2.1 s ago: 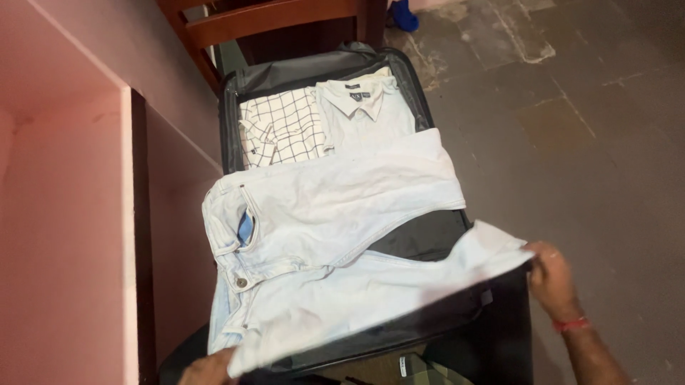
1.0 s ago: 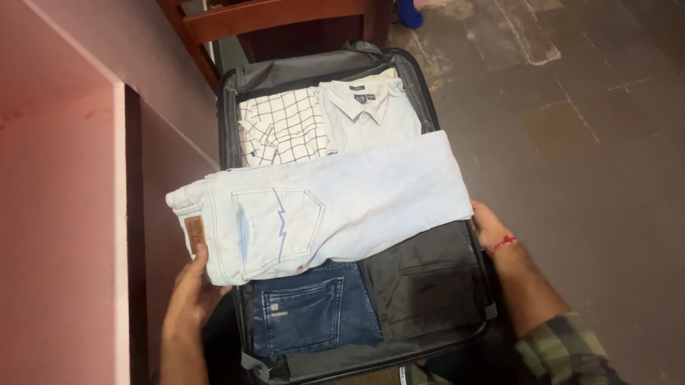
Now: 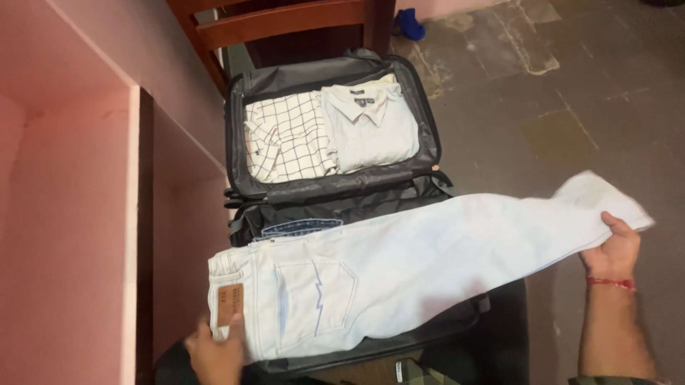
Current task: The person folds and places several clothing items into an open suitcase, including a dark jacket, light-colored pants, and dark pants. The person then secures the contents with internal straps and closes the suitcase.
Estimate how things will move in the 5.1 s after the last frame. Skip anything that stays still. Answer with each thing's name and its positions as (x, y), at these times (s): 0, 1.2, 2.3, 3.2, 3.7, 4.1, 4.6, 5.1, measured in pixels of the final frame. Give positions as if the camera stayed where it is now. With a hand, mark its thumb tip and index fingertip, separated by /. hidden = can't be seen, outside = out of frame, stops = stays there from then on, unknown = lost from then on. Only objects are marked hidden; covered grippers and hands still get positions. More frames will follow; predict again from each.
pale blue jeans: (401, 269) (332, 282) (361, 277) (386, 263) (340, 285) (320, 289) (318, 303) (325, 308)
left hand: (235, 319)/(222, 313) (207, 277)/(208, 285) (254, 306)/(251, 292) (418, 319)/(412, 282) (260, 302)/(293, 287) (261, 297)/(258, 286) (268, 298)/(253, 294) (281, 291)/(279, 290)
right hand: (605, 211)/(609, 187) (384, 278)/(383, 245) (476, 243)/(474, 237) (491, 275)/(498, 227) (308, 365)/(292, 326) (301, 368)/(293, 333) (346, 288)/(348, 249) (367, 306)/(364, 286)

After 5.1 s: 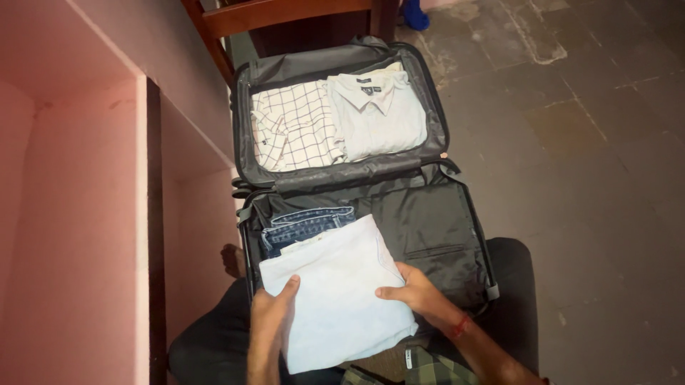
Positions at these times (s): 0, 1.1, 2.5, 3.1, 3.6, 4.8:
pale blue jeans: (337, 294) (323, 239) (322, 269) (326, 267) (335, 335) (335, 335)
left hand: (294, 277)/(292, 276) (243, 242)/(278, 241) (307, 256)/(281, 229) (315, 251)/(281, 226) (360, 297)/(363, 269) outside
right hand: (380, 293)/(376, 274) (333, 317)/(315, 298) (324, 291)/(325, 236) (334, 287)/(328, 248) (340, 271)/(338, 243) (330, 252)/(333, 222)

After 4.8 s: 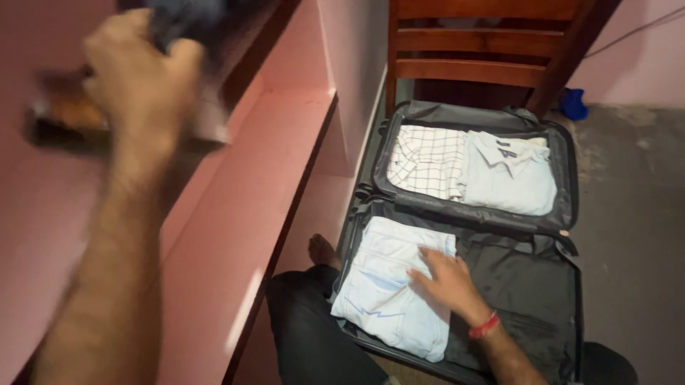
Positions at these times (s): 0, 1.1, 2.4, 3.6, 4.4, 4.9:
dark navy trousers: (193, 37) (437, 278) (470, 284) (451, 249) outside (435, 256)
left hand: (179, 54)/(170, 52) (352, 322)/(374, 281) (345, 231)/(342, 226) (327, 233)/(324, 237) (303, 259)/(307, 252) (320, 182)/(338, 187)
right hand: (411, 273)/(421, 249) (460, 347)/(455, 342) outside (580, 335)/(581, 320) outside (588, 194)/(602, 182)

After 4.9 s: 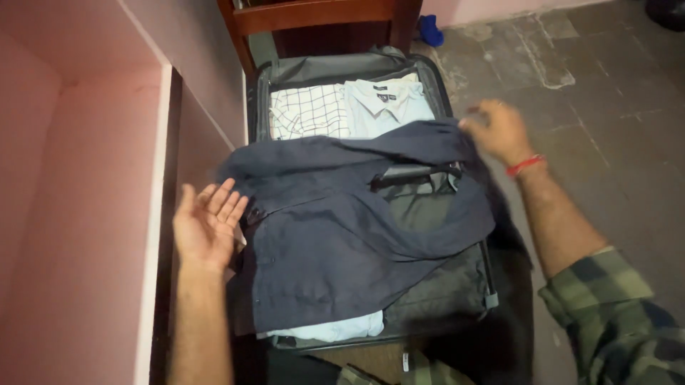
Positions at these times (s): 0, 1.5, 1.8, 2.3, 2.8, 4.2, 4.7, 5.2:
left hand: (189, 191)/(216, 188) (253, 282)/(235, 285) (252, 287)/(232, 286) (228, 296)/(225, 296) (228, 312)/(211, 296) (400, 222)/(379, 203) (404, 228)/(388, 210) (393, 217)/(387, 213)
right hand: (462, 124)/(470, 110) (473, 167)/(462, 182) (464, 129)/(449, 136) (495, 87)/(489, 86) (475, 184)/(480, 177) (456, 191)/(465, 185) (418, 222)/(424, 223) (419, 225)/(424, 225)

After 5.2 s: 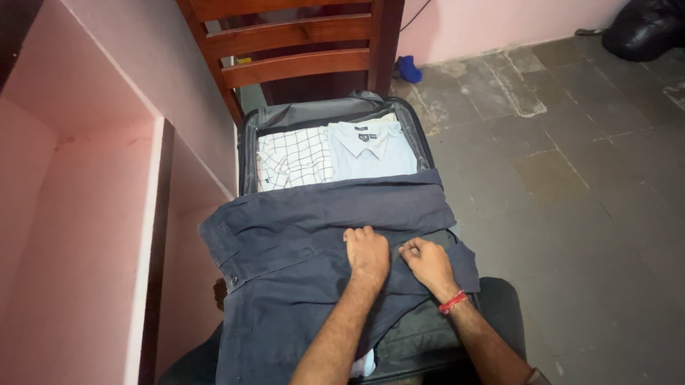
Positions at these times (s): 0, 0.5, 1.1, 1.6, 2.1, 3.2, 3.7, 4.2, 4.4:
dark navy trousers: (330, 259) (329, 256) (333, 263) (337, 257) (337, 260) (343, 264) (334, 263) (337, 278) (339, 269)
left hand: (377, 244)/(372, 241) (394, 243)/(388, 239) (394, 270)/(390, 262) (379, 366)/(368, 305) (324, 357)/(322, 339) (246, 362)/(243, 358) (235, 350)/(228, 329) (224, 382)/(228, 360) (233, 339)/(208, 340)
right hand: (401, 250)/(406, 250) (433, 217)/(428, 211) (463, 220)/(470, 227) (480, 272)/(473, 282) (480, 272)/(476, 269) (523, 234)/(518, 223) (492, 236)/(489, 230) (491, 262)/(490, 254) (465, 308)/(470, 286)

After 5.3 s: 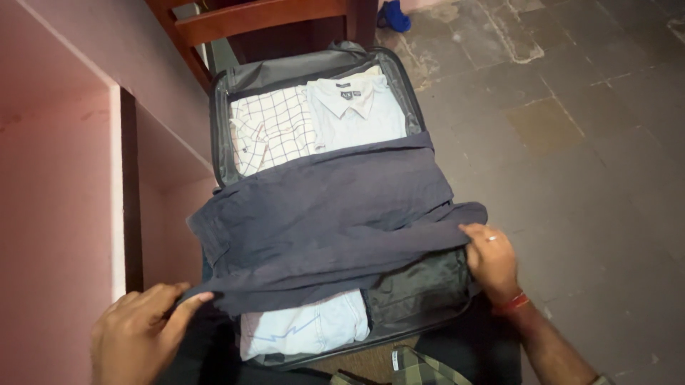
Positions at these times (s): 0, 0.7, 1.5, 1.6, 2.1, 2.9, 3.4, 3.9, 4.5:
dark navy trousers: (326, 230) (325, 220) (320, 218) (319, 217) (317, 216) (328, 266) (309, 281) (336, 258) (402, 261)
left hand: (208, 295)/(183, 290) (205, 214)/(197, 222) (205, 269)/(212, 269) (193, 274)/(194, 273) (153, 286)/(178, 271) (125, 324)/(134, 319) (124, 340)/(144, 320) (149, 325)/(164, 292) (240, 319)/(202, 320)
right hand: (473, 239)/(465, 224) (459, 147)/(463, 150) (447, 159)/(446, 158) (463, 144)/(460, 144) (443, 181)/(440, 183) (455, 238)/(485, 202) (495, 229)/(485, 230) (563, 188)/(592, 180) (563, 209)/(587, 186)

